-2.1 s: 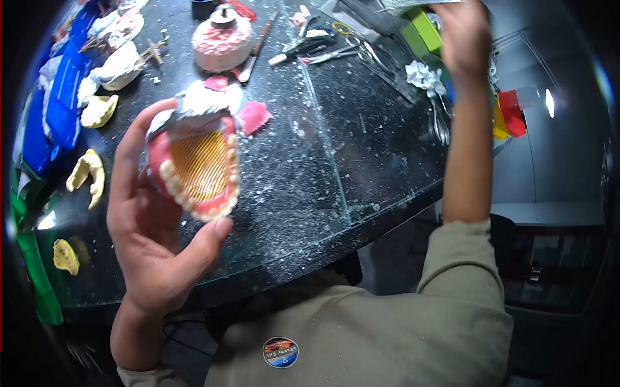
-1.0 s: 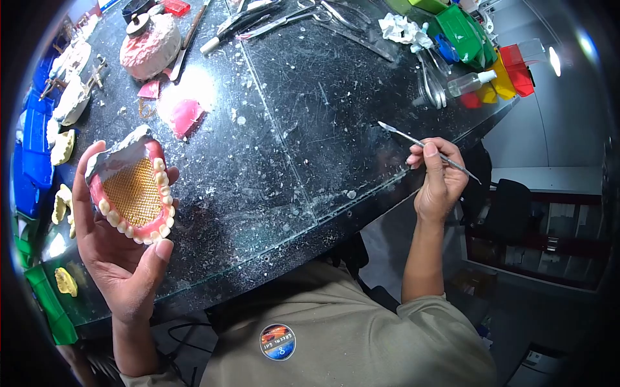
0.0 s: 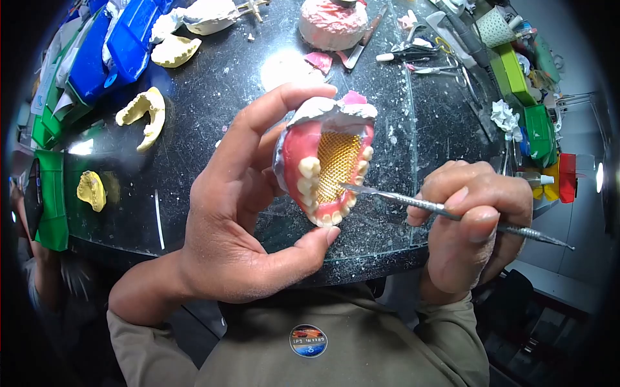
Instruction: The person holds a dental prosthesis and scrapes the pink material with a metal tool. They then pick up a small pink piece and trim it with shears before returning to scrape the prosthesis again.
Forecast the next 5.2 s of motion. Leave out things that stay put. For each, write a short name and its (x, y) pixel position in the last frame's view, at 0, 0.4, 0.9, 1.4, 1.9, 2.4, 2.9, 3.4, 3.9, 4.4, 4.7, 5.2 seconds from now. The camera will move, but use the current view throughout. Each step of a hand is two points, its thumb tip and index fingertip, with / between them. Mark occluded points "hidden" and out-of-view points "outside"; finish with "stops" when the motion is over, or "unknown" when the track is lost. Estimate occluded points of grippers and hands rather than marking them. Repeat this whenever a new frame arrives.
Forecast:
double-ended metal wax carver: (455, 213) (455, 211) (452, 211) (452, 212) (458, 210) (452, 209) (466, 208) (503, 231) (495, 226) (495, 226) (495, 226) (505, 214)
left hand: (329, 240)/(301, 80) (326, 234)/(297, 80) (328, 233)/(296, 76) (326, 234)/(298, 78) (326, 234)/(298, 78) (328, 232)/(296, 76) (326, 233)/(298, 78) (350, 226)/(279, 69) (358, 222)/(287, 66) (348, 223)/(281, 64) (356, 226)/(289, 67) (334, 230)/(294, 76)
right hand: (497, 228)/(462, 190) (491, 221)/(459, 189) (489, 220)/(458, 189) (490, 224)/(455, 187) (505, 220)/(466, 189) (492, 217)/(458, 187) (520, 224)/(482, 187) (509, 231)/(507, 223) (499, 221)/(495, 219) (499, 222)/(494, 219) (499, 223)/(495, 219) (524, 224)/(513, 212)

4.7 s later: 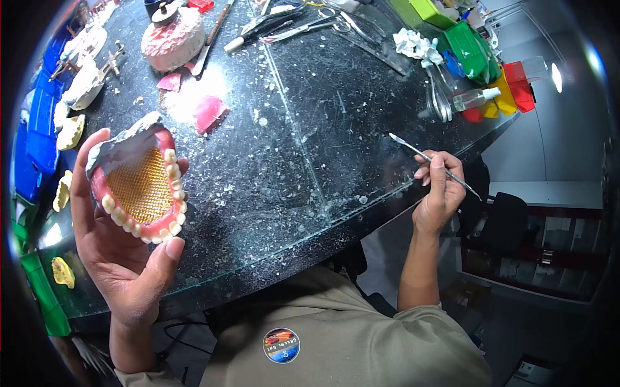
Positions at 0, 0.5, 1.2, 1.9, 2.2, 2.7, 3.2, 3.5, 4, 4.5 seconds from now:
pink denture with gold mesh on plaster cast: (138, 180) (138, 184) (130, 185) (132, 184) (132, 184) (133, 184) (132, 183) (118, 184) (92, 172) (109, 161)
double-ended metal wax carver: (436, 164) (425, 149) (213, 187) (214, 183) (212, 184) (214, 181) (214, 177) (269, 147) (314, 189) (412, 127)
left hand: (173, 240)/(96, 130) (172, 247)/(104, 133) (167, 253)/(102, 129) (172, 254)/(103, 132) (172, 254)/(103, 132) (171, 252)/(104, 131) (171, 251)/(101, 133) (156, 243)/(89, 130) (124, 215)/(73, 125) (141, 212)/(81, 122)
right hand: (440, 160)/(434, 156) (456, 152)/(436, 142) (219, 187)/(230, 151) (209, 186)/(230, 147) (203, 186)/(225, 148) (203, 178)/(228, 147) (217, 174)/(228, 142) (321, 146)/(299, 106) (352, 211)/(325, 138) (425, 138)/(407, 86)

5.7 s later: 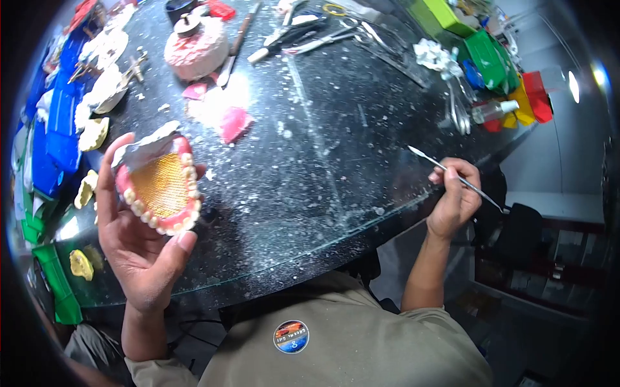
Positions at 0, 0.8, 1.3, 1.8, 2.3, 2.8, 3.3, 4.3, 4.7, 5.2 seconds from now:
double-ended metal wax carver: (456, 177) (281, 199) (226, 202) (227, 202) (227, 202) (227, 203) (223, 203) (456, 183) stops
left hand: (193, 233)/(129, 133) (177, 236)/(118, 137) (183, 243)/(119, 139) (184, 245)/(120, 141) (180, 240)/(121, 140) (185, 247)/(120, 140) (184, 245)/(116, 142) (187, 230)/(122, 139) (185, 230)/(119, 136) (183, 229)/(118, 134)
right hand: (453, 169)/(449, 165) (296, 229)/(302, 160) (207, 216)/(228, 181) unknown

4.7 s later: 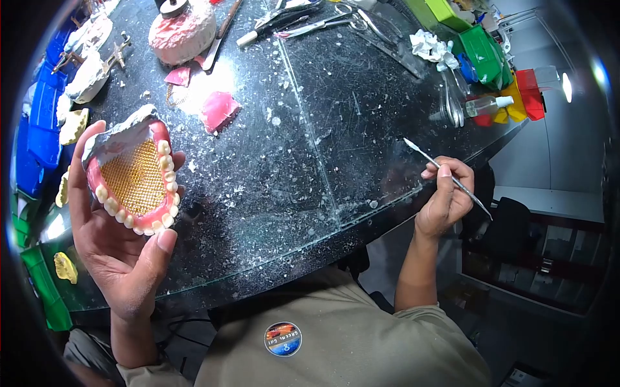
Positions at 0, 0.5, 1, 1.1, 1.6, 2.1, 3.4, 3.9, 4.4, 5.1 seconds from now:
double-ended metal wax carver: (449, 175) (449, 174) (433, 159) (304, 188) (204, 203) (207, 204) (208, 203) (209, 203) (214, 196) (452, 171)
left hand: (162, 230)/(93, 125) (161, 230)/(91, 122) (161, 246)/(98, 127) (159, 249)/(93, 128) (158, 248)/(94, 129) (160, 251)/(95, 128) (163, 249)/(98, 129) (165, 249)/(96, 129) (162, 249)/(95, 129) (174, 233)/(98, 129)
right hand: (446, 167)/(444, 162) (446, 167)/(442, 161) (457, 172)/(448, 147) (370, 233)/(345, 154) (189, 233)/(224, 169) (191, 231)/(227, 174) (188, 230)/(226, 176) (192, 224)/(225, 173) (205, 212)/(232, 159) (454, 167)/(449, 160)

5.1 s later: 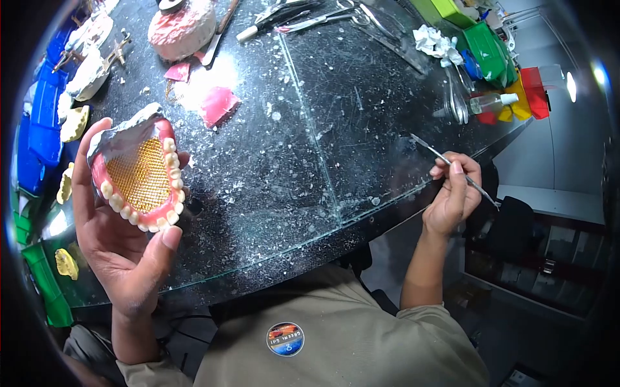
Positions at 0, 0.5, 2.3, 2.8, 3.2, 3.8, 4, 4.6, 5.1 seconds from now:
pink denture with gold mesh on plaster cast: (138, 171) (133, 171) hidden (125, 185) (125, 184) (124, 184) (123, 182) (138, 181) (132, 183)
double-ended metal wax carver: (456, 168) (456, 168) hidden (220, 204) (218, 205) (225, 198) (506, 137) (451, 171) (442, 161)

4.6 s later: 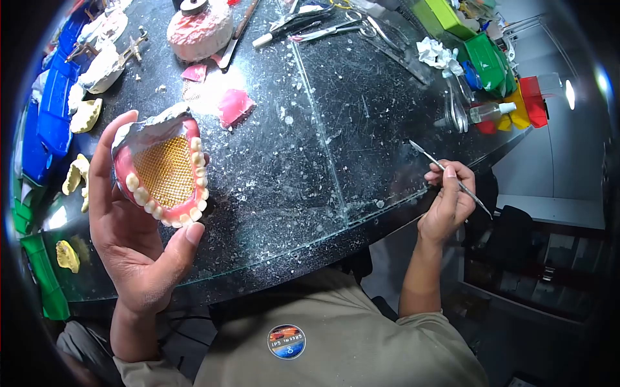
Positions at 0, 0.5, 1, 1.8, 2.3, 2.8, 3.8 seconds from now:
pink denture with gold mesh on plaster cast: (162, 168) (154, 171) (145, 166) (147, 168) (146, 168) (148, 168) (121, 152)
double-ended metal wax carver: (451, 176) (444, 164) (248, 157) (252, 169) (252, 168) (253, 169) (355, 121)
left hand: (196, 228)/(116, 115) (193, 240)/(130, 117) (181, 230)/(118, 117) (187, 237)/(122, 114) (187, 237)/(122, 114) (187, 232)/(121, 115) (154, 212)/(96, 106)
right hand: (452, 170)/(447, 165) (457, 164)/(446, 153) (231, 154)/(254, 131) (228, 171)/(248, 147) (230, 174)/(248, 145) (228, 178)/(251, 147) (463, 168)/(395, 102)

